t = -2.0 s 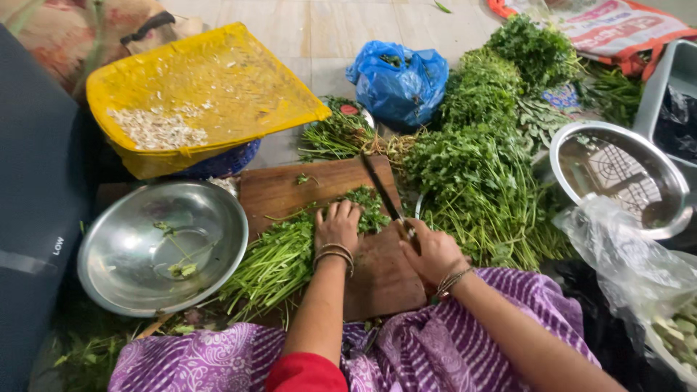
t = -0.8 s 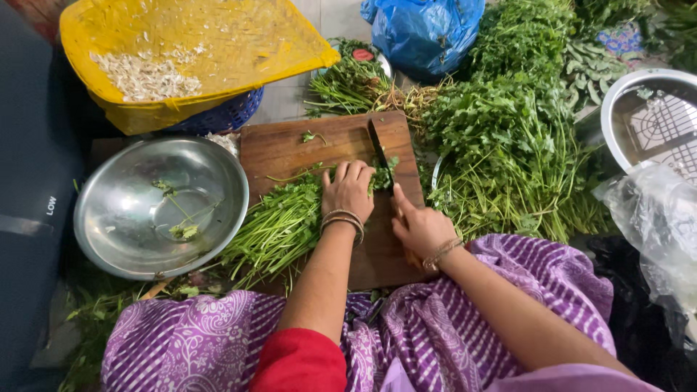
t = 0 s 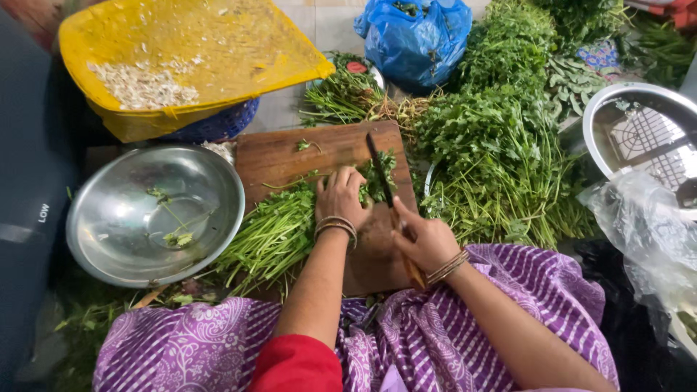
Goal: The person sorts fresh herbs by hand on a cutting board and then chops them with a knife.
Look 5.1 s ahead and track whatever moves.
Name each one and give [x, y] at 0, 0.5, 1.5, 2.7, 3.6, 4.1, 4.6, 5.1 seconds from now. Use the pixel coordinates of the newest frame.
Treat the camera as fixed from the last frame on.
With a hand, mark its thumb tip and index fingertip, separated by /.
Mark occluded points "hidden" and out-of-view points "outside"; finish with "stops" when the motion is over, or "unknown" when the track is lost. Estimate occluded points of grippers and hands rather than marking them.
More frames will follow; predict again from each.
knife with dark blade and wooden handle: [391, 205] [390, 205] [382, 195] [364, 201] [360, 194] [366, 195] [360, 206] [360, 198]
left hand: [362, 194]/[363, 182] [361, 196]/[364, 185] [357, 196]/[360, 185] [349, 204]/[352, 191] [354, 205]/[349, 189] [345, 225]/[342, 183] [331, 205]/[334, 182] [326, 203]/[333, 183]
right hand: [395, 234]/[399, 195] [395, 238]/[398, 197] [388, 224]/[390, 186] [368, 233]/[367, 199] [366, 226]/[365, 192] [371, 228]/[372, 191] [368, 243]/[364, 205] [369, 230]/[367, 194]

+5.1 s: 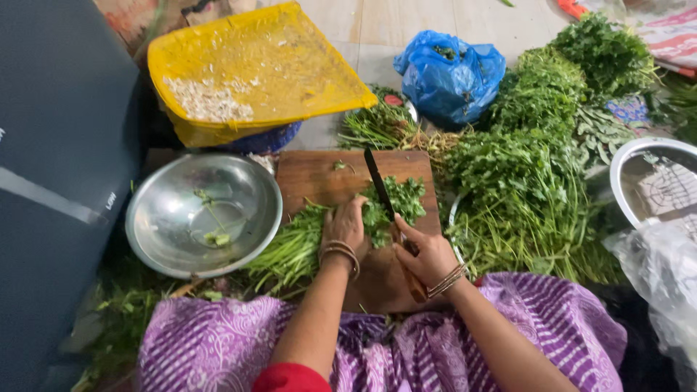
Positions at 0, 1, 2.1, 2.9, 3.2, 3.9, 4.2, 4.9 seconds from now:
knife with dark blade and wooden handle: [391, 217] [391, 238] [397, 213] [394, 225] [385, 217] [383, 216] [396, 218] [380, 214]
bunch of long-stemmed coriander: [319, 237] [325, 239] [329, 225] stops
left hand: [356, 218]/[364, 199] [368, 234]/[368, 211] [361, 215]/[365, 185] [358, 214]/[360, 197] [364, 221]/[364, 202] [365, 224]/[362, 201] [367, 227]/[361, 200] [373, 231]/[362, 201]
right hand: [397, 248]/[398, 213] [400, 271]/[397, 234] [400, 248]/[405, 208] [404, 261]/[399, 223] [393, 248]/[391, 215] [389, 246]/[389, 218] [404, 250]/[404, 216] [389, 248]/[384, 217]

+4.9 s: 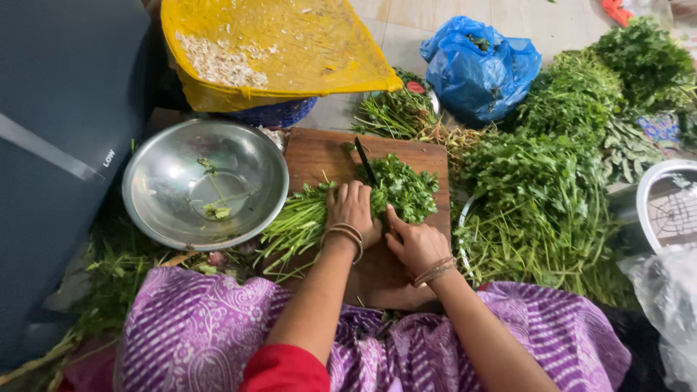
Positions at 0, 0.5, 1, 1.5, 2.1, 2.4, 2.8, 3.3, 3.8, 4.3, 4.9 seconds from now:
knife with dark blade and wooden handle: [383, 203] [391, 225] [400, 204] [379, 203] [386, 215] [384, 203] [384, 218] [375, 207] [376, 205] [383, 220] [379, 234]
left hand: [374, 219]/[367, 188] [353, 212]/[352, 189] [357, 213]/[356, 189] [359, 213]/[357, 190] [356, 203]/[356, 184] [360, 215]/[358, 190] [360, 210]/[356, 189] [362, 216]/[359, 193] [367, 211]/[363, 190] [360, 210]/[361, 180] [358, 223]/[347, 186]
right hand: [388, 237]/[387, 206] [394, 258]/[395, 220] [404, 235]/[410, 201] [383, 233]/[384, 203] [391, 248]/[391, 216] [386, 231]/[387, 200] [390, 253]/[390, 221] [380, 239]/[380, 205] [379, 237]/[381, 207] [382, 256]/[392, 216] [383, 272]/[384, 234]

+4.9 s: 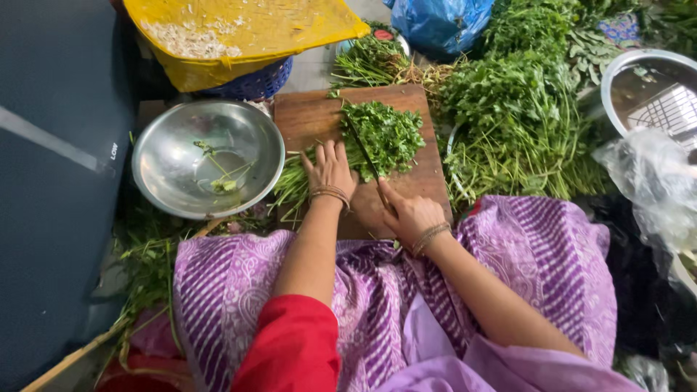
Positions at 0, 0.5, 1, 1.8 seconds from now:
knife with dark blade and wooden handle: [377, 177] [361, 151] [371, 177] [367, 174]
left hand: [355, 174]/[338, 140] [346, 167]/[342, 146] stops
right hand: [387, 211]/[382, 177] [367, 180]/[365, 151] [376, 208]/[374, 174] [375, 207]/[372, 175]

